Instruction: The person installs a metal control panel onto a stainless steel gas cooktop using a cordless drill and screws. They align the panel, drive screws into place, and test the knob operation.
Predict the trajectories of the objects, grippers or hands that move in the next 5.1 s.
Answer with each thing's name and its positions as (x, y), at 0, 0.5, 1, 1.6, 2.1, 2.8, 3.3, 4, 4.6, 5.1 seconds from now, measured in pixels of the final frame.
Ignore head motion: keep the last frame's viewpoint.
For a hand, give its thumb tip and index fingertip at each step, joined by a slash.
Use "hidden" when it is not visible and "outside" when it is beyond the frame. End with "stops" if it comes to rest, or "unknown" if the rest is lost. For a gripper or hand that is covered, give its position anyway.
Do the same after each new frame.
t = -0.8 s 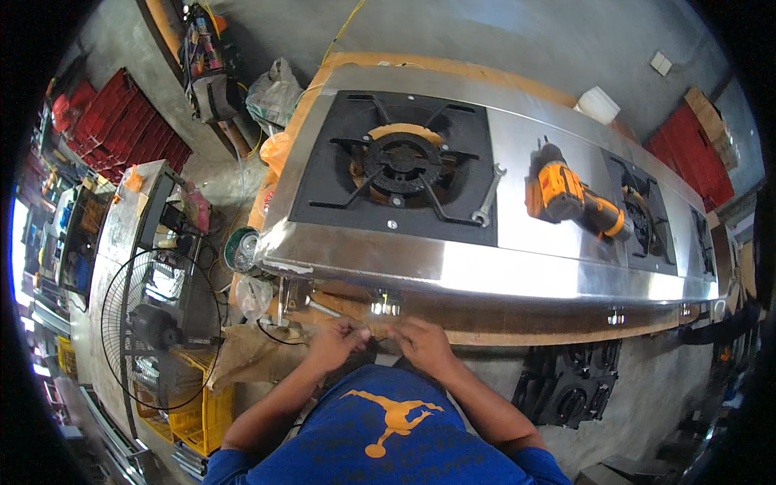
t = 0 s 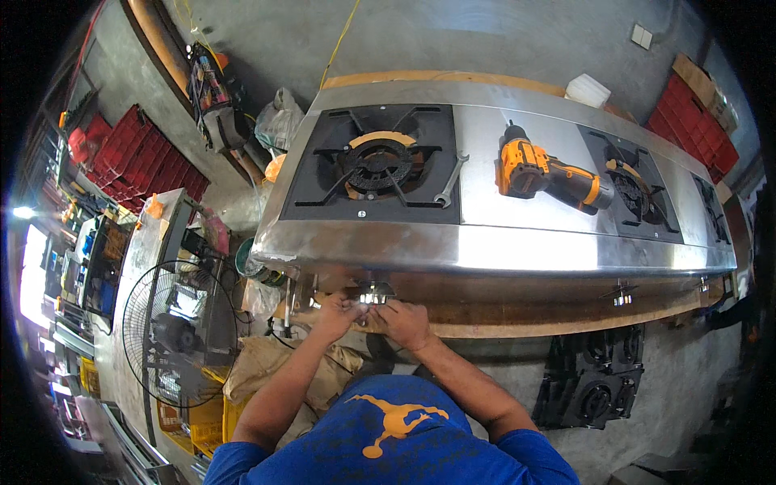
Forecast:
chrome control knob: (622, 298) (622, 298) (622, 298) (622, 298) (622, 298) (622, 298) (622, 298) (610, 299) (599, 297) (621, 299)
left hand: (363, 306)/(358, 305) (365, 308)/(364, 309) (366, 309)/(364, 313) (373, 329)/(365, 302) (393, 321)/(400, 296) (283, 222)/(287, 219) (276, 212)/(274, 214) (222, 188)/(215, 180) (322, 135)/(311, 130) (614, 334)/(629, 332)
right hand: (373, 315)/(381, 313) (373, 316)/(380, 316) (379, 311)/(387, 300) (389, 322)/(391, 305) (396, 326)/(398, 315) (491, 342)/(495, 334) (532, 352)/(533, 351) (610, 307)/(610, 306) (602, 301)/(599, 296) (625, 331)/(609, 332)

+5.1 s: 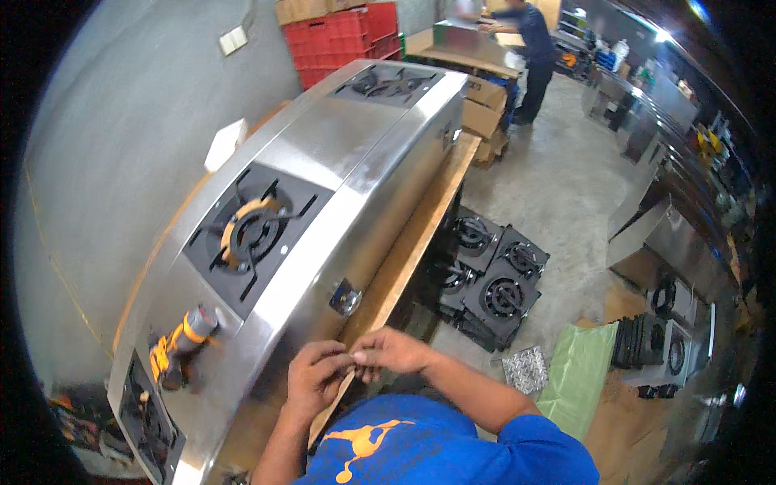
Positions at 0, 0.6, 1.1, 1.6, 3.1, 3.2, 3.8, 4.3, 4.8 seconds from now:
chrome control knob: (453, 135) (453, 135) (448, 146) (446, 149) (453, 138) (453, 138) (453, 138) hidden hidden
left hand: (343, 369)/(347, 358) (307, 230)/(294, 230) (309, 234)/(296, 242) (314, 232)/(300, 232) (324, 238)/(314, 244) (330, 235)/(319, 236) (368, 431)/(352, 430) (393, 469)/(383, 473) outside
right hand: (356, 347)/(351, 358) (458, 162)/(454, 164) (451, 153)/(449, 154) (446, 157)/(442, 157) (456, 158)/(459, 156) (457, 157)/(460, 153) (294, 219)/(285, 208) (204, 332)/(180, 306) (213, 337)/(193, 308)

